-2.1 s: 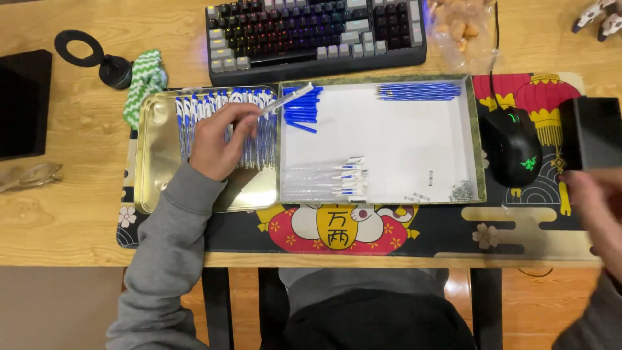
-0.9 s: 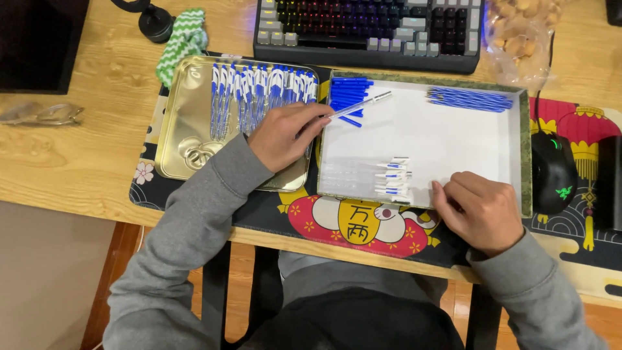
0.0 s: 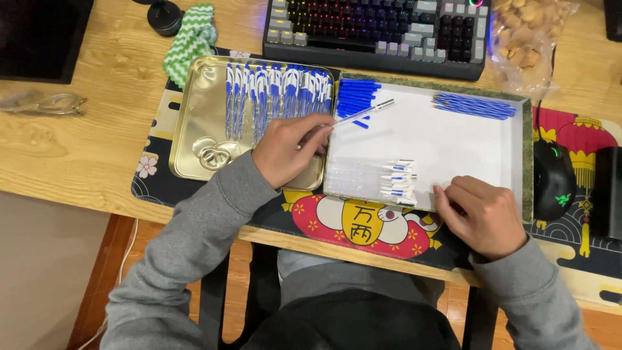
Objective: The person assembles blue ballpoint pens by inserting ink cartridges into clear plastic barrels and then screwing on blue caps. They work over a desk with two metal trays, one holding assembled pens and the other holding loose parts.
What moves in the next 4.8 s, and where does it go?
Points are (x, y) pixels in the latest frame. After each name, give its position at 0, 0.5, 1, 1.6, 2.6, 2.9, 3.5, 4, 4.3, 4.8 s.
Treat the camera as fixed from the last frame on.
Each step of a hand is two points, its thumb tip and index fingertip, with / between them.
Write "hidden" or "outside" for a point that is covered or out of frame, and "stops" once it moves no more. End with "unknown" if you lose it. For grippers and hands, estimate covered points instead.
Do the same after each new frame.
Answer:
clear pen barrel with white clip: (358, 115) (369, 112) (378, 113) (372, 107) (365, 98) (368, 93) (379, 95) (379, 121) (376, 122) (378, 131)
small metal spring: hidden hidden hidden (483, 146) (482, 127) (478, 131) (461, 139) (420, 115) hidden hidden
left hand: (326, 133)/(336, 123) (332, 126)/(344, 117) (340, 124)/(352, 115) (334, 125)/(344, 111) (330, 121)/(339, 106) (332, 118)/(340, 102) (341, 119)/(351, 103) (341, 128)/(352, 116) (339, 128)/(350, 117) (341, 136)/(350, 126)
right hand: (435, 190)/(450, 207) (471, 218)/(466, 191) (472, 205)/(475, 209) (498, 158)/(491, 146) (491, 145)/(493, 129) (484, 145)/(487, 130) (469, 153)/(475, 137) (425, 121)/(427, 113) (424, 129)/(423, 118) (428, 136)/(428, 129)

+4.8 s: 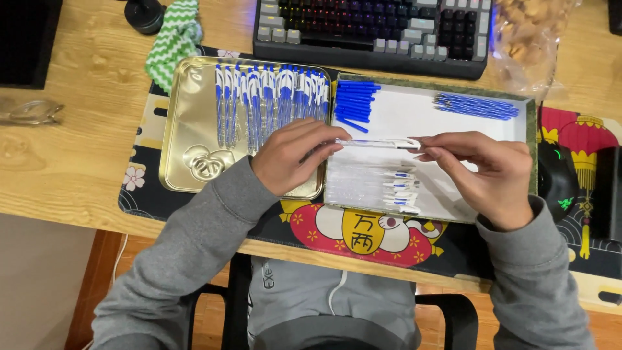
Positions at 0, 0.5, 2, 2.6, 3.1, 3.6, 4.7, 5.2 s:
clear pen barrel with white clip: (377, 144) (378, 147) (368, 134) (369, 134) (368, 134) (352, 109) (353, 118) (355, 120)
black computer mouse: (557, 181) (557, 181) (575, 177) (576, 176) (563, 178) (574, 181) stops
left hand: (339, 149)/(347, 138) (338, 152)/(349, 141) (335, 151)/(341, 140) (336, 152)/(342, 141) (334, 152)/(342, 142) (326, 143)/(338, 129) (336, 149)/(340, 127) (337, 149)/(340, 128)
right hand: (429, 150)/(429, 143) (427, 151)/(428, 145) (563, 188)/(583, 153) (564, 185)/(590, 151) (555, 187)/(582, 149) (442, 149)/(440, 142) (467, 121)/(464, 118) (465, 121)/(468, 117)

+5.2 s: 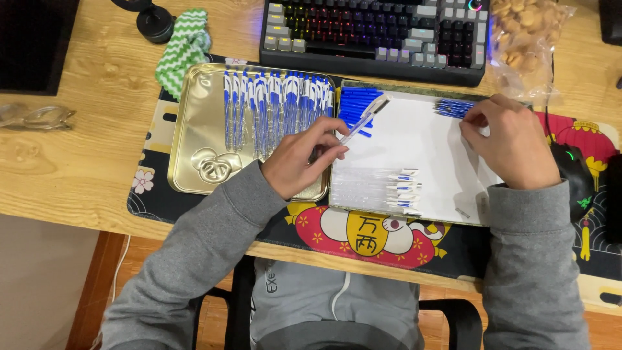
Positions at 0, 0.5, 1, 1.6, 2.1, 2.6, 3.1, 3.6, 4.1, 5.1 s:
clear pen barrel with white clip: (361, 123) (365, 129) (365, 129) (368, 125) (371, 141) (369, 141) (370, 142) (369, 141) (368, 143) (371, 148)
thin blue ink cartridge: hidden hidden (468, 121) (476, 120) (493, 110) (507, 114) (487, 112) (469, 123) (464, 130) (459, 136)
left hand: (343, 152)/(346, 132) (342, 153)/(349, 136) (343, 153)/(350, 135) (344, 156)/(351, 136) (344, 159)/(352, 145) stops
right hand: (466, 126)/(469, 122) (470, 127)/(474, 126) (469, 126)/(472, 124) (461, 127)/(463, 118) (493, 103)/(494, 99) (481, 115)/(480, 107) (479, 113)/(468, 112) (461, 124)/(450, 122) (458, 129)/(449, 129) (453, 128)/(447, 134)

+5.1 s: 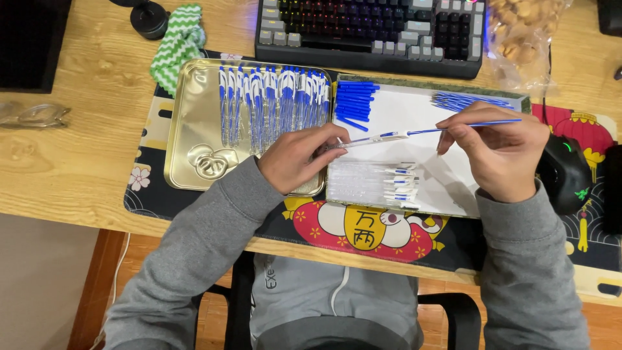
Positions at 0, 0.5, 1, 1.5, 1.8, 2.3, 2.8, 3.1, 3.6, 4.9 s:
clear pen barrel with white clip: (367, 141) (373, 133) (371, 134) (372, 141) (372, 140) (372, 138) (373, 136) (361, 122) stops
thin blue ink cartridge: (455, 127) (467, 119) (475, 116) (474, 121) (450, 126) (487, 114) (422, 130) hidden hidden hidden
blue pen plunger cap: (355, 124) (355, 124) (355, 124) (355, 124) (355, 124) (355, 124) (355, 124) (355, 124) (350, 126) (423, 102)
left hand: (340, 153)/(346, 143) (340, 151)/(347, 140) (340, 150)/(348, 138) (340, 151)/(347, 141) (340, 151)/(347, 141) (340, 151)/(348, 141) (339, 150)/(347, 140) (334, 142)/(344, 127) stops
right hand: (448, 119)/(442, 125) (455, 112)/(450, 118) (470, 106)/(460, 115) (467, 109)/(460, 127) (441, 118)/(440, 126) (480, 101)/(471, 116) (403, 153)/(407, 115) (375, 138)/(373, 124) (361, 141)/(369, 134) (452, 89)/(448, 87)

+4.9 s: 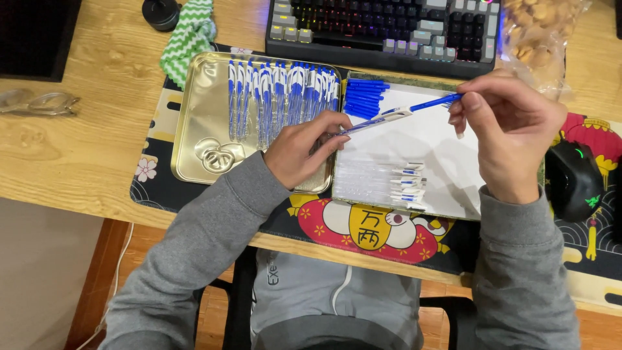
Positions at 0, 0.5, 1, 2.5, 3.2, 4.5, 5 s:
clear pen barrel with white clip: (373, 122) (373, 122) (380, 136) (374, 142) (379, 141) (277, 92) (278, 88)
blue pen plunger cap: (435, 102) (436, 105) (440, 121) (397, 141) (399, 138) hidden hidden
left hand: (344, 142)/(350, 127) (344, 144)/(349, 125) (346, 144)/(352, 130) (347, 147)/(353, 139) (346, 146)/(360, 139) (282, 101)/(271, 76) (287, 105)/(293, 100)
right hand: (465, 90)/(461, 88) (461, 96)/(461, 98) (449, 104)/(452, 101) (411, 143)/(390, 134) (390, 150)/(390, 132) (383, 159)/(380, 151) (377, 168)/(376, 159)

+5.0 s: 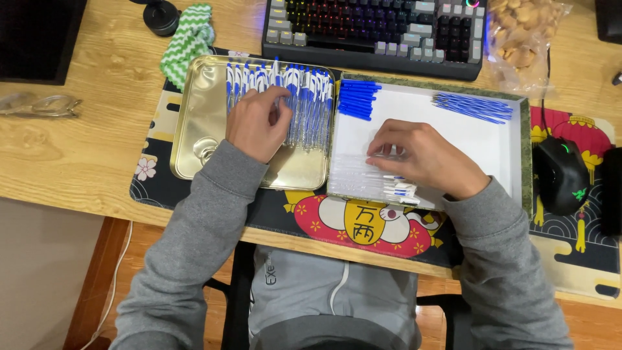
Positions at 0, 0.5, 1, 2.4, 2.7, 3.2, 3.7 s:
clear pen barrel with white clip: hidden (371, 161) (371, 154) (369, 142) (367, 137) (367, 136) (364, 130)
left hand: (283, 104)/(289, 99) (280, 99)/(290, 98) (281, 99)/(292, 98) (331, 142)/(342, 136) (332, 142)/(340, 131) (331, 141)/(342, 129) (328, 138)/(339, 127)
right hand: (370, 163)/(369, 154) (369, 165)/(367, 155) (373, 160)/(370, 152) (427, 166)/(426, 158) (483, 195)/(481, 176) (483, 206)/(481, 189) (472, 179)/(471, 174)

